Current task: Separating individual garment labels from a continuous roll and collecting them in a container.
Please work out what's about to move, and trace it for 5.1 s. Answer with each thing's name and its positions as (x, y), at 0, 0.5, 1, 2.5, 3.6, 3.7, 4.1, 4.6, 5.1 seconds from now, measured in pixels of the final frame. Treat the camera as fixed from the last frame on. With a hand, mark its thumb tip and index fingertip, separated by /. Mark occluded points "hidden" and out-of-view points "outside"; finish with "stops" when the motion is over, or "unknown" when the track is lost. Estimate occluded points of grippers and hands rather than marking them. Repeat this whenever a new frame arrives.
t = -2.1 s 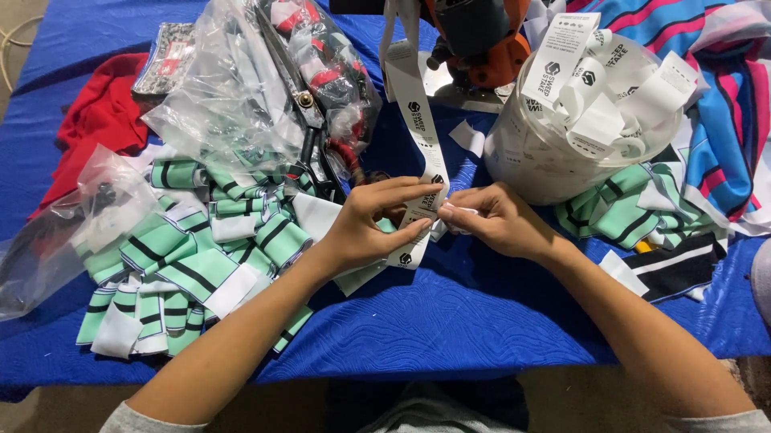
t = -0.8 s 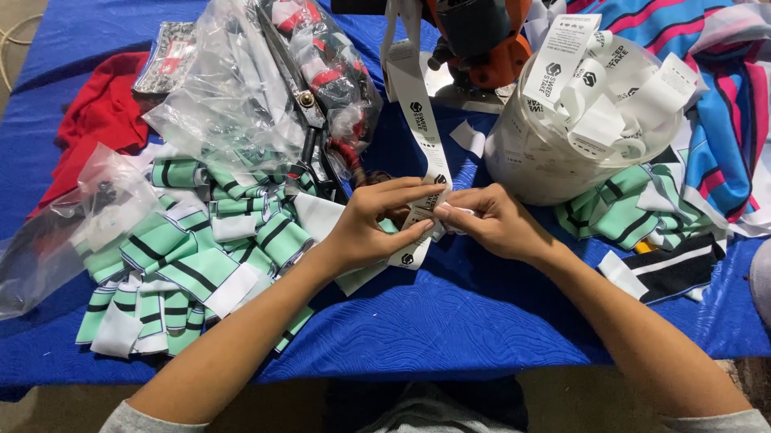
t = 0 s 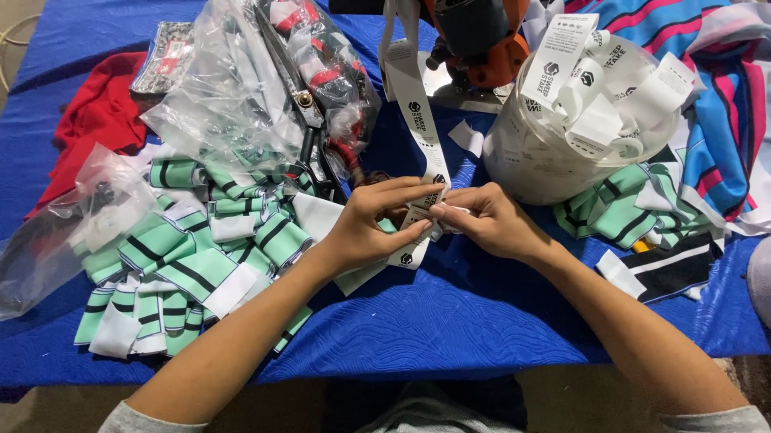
white printed label strip: (430, 162) (429, 162) (418, 156) (414, 120) stops
thread snips wrapped in white cloth: (455, 212) (454, 212) (454, 198) hidden (468, 201) stops
bunch of loose white labels: (601, 89) (601, 89) (601, 89) (601, 89) (608, 101) (608, 101) (590, 101) (583, 104) (603, 94)
left hand: (431, 226)/(443, 184) (430, 226)/(442, 184) (426, 213)/(428, 165) (572, 199)/(576, 138) (617, 106)/(569, 117) (591, 116)/(569, 118) (601, 87)/(557, 124) (592, 136)/(549, 140) (601, 79)/(597, 62)
right hand: (431, 212)/(428, 227) (431, 212)/(433, 231) (435, 197)/(432, 203) (652, 128)/(621, 126) (630, 121)/(630, 135) (637, 120)/(649, 108) (587, 144)/(590, 108) (567, 143)/(583, 83) (623, 95)/(635, 63)

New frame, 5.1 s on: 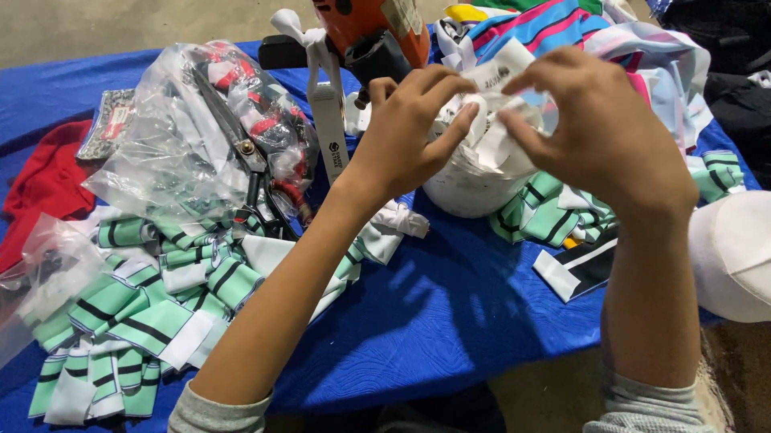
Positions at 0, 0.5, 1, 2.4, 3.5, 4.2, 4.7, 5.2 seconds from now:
white printed label strip: (335, 153) (335, 153) (335, 153) hidden (358, 180) (342, 181) (346, 195) (331, 200)
thread snips wrapped in white cloth: (402, 219) (402, 219) (402, 219) (402, 219) (409, 206) (403, 213) (395, 227) (395, 251)
left hand: (476, 110)/(477, 95) (492, 103)/(500, 55) (512, 106)/(519, 95) (441, 98)/(433, 113) (378, 246)/(376, 227) (353, 220)/(331, 180) (343, 206)/(339, 188) (317, 191)/(310, 172)
right hand: (499, 120)/(505, 93) (498, 127)/(498, 128) (495, 122)/(480, 132) (501, 144)/(502, 155) (380, 211)/(399, 235) (376, 213)/(378, 217) (365, 236)/(373, 233) (366, 277)/(378, 274)

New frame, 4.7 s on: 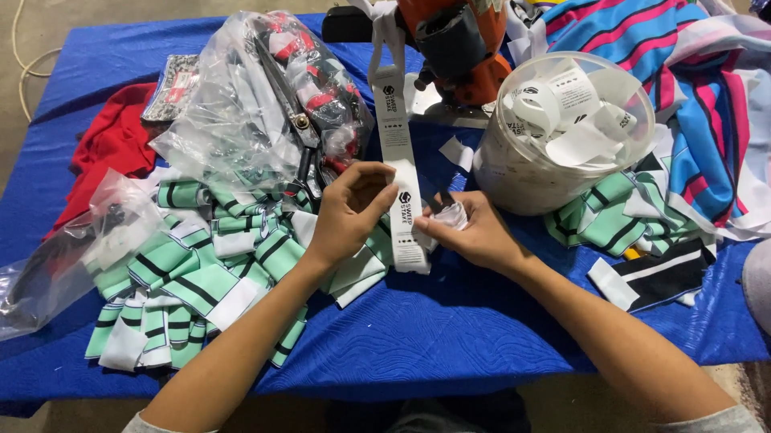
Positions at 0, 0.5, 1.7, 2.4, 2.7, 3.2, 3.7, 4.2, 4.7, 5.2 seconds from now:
white printed label strip: (401, 178) (386, 182) (397, 180) (390, 183) (390, 180) (399, 179) stops
thread snips wrapped in white cloth: (448, 216) (449, 241) (447, 203) (442, 207) (442, 200) (444, 207) stops
left hand: (398, 189)/(396, 170) (374, 171)/(368, 151) (404, 219)/(408, 181) (390, 191)/(379, 171) (396, 198)/(397, 175) (400, 216)/(409, 187) (401, 223)/(410, 188) stops
right hand: (416, 222)/(424, 220) (417, 264)/(429, 263) (452, 183)/(421, 205) (435, 188)/(414, 200) (435, 191)/(413, 191) (432, 203)/(410, 200) (418, 205)/(419, 230) (419, 206)/(422, 230) (421, 208)/(429, 234) (423, 207)/(433, 233)

